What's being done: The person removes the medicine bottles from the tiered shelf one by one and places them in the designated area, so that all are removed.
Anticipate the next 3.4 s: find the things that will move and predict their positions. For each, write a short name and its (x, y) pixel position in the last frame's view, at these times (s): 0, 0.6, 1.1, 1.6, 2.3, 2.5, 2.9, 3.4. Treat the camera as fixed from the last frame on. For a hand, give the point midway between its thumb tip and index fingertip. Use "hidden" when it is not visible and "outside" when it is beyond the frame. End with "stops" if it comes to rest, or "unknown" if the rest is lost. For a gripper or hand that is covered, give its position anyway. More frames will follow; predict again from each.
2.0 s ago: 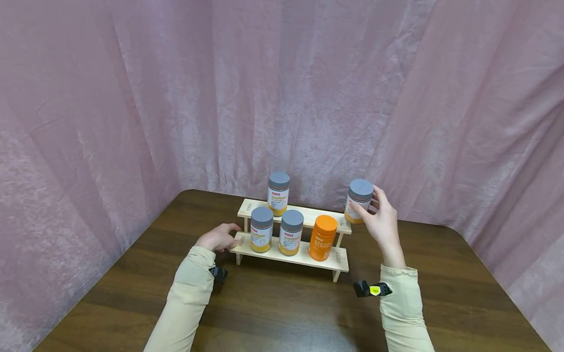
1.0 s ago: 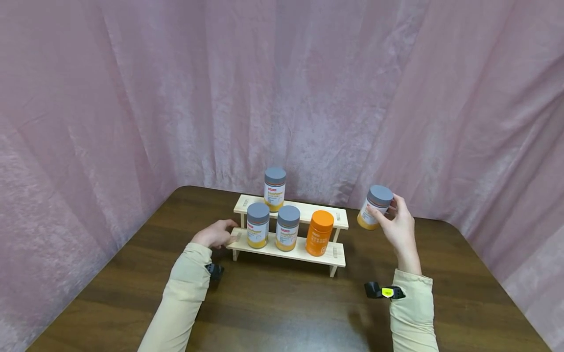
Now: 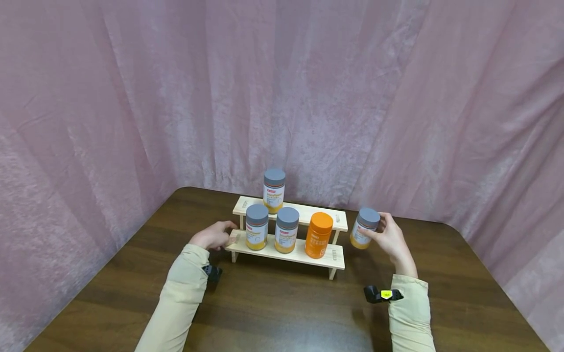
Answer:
gray-lidded medicine bottle: (365, 228) (362, 239) stops
right hand: (363, 220) (360, 231) (361, 225) (372, 211) (356, 197) (345, 189) (317, 185) (289, 179)

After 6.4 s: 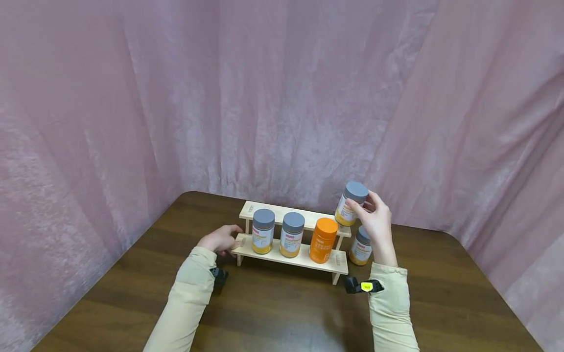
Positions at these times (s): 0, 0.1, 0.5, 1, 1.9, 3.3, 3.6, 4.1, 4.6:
gray-lidded medicine bottle: (352, 203) (356, 206) (374, 208) (394, 212) (413, 221) (401, 247) stops
right hand: (351, 193) (356, 196) (373, 200) (394, 205) (412, 212) (399, 238) (397, 241) (398, 244) (402, 241)

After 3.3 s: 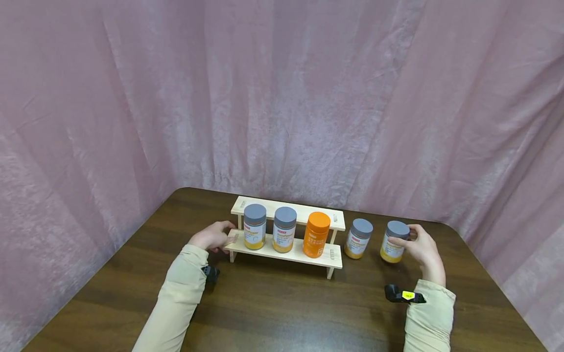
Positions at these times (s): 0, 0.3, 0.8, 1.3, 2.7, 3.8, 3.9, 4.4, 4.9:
right hand: (395, 231) (393, 234) (394, 238) (398, 235) (389, 215) (372, 210) (371, 210) (360, 208) (344, 209)

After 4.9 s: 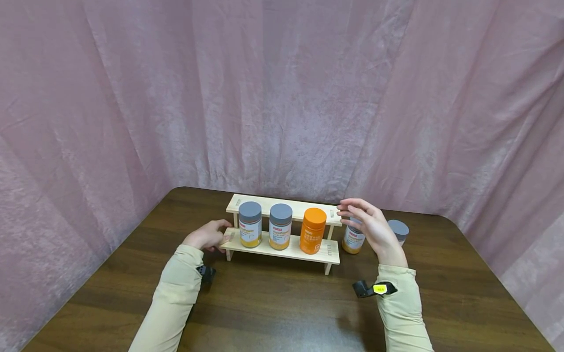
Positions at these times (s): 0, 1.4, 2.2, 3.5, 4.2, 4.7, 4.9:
orange medicine bottle: (313, 231) (313, 231) (314, 230) (363, 219) (398, 213) (417, 213) (428, 218)
right hand: (340, 204) (317, 212) (311, 218) (365, 206) (403, 200) (422, 201) (435, 205)

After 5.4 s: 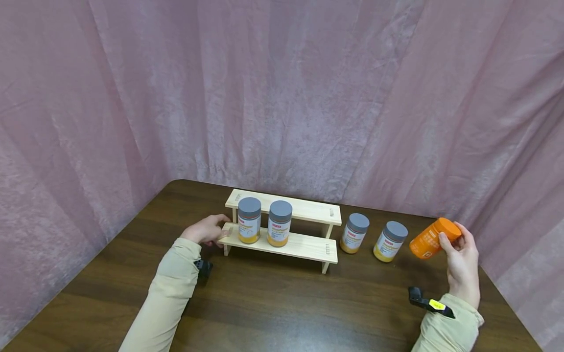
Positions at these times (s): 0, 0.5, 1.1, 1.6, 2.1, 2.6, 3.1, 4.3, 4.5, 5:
orange medicine bottle: (434, 239) (424, 249) stops
right hand: (441, 228) (428, 238) (428, 240) (431, 235) (433, 214) (408, 201) (368, 194) (323, 199) (318, 201) (313, 204)

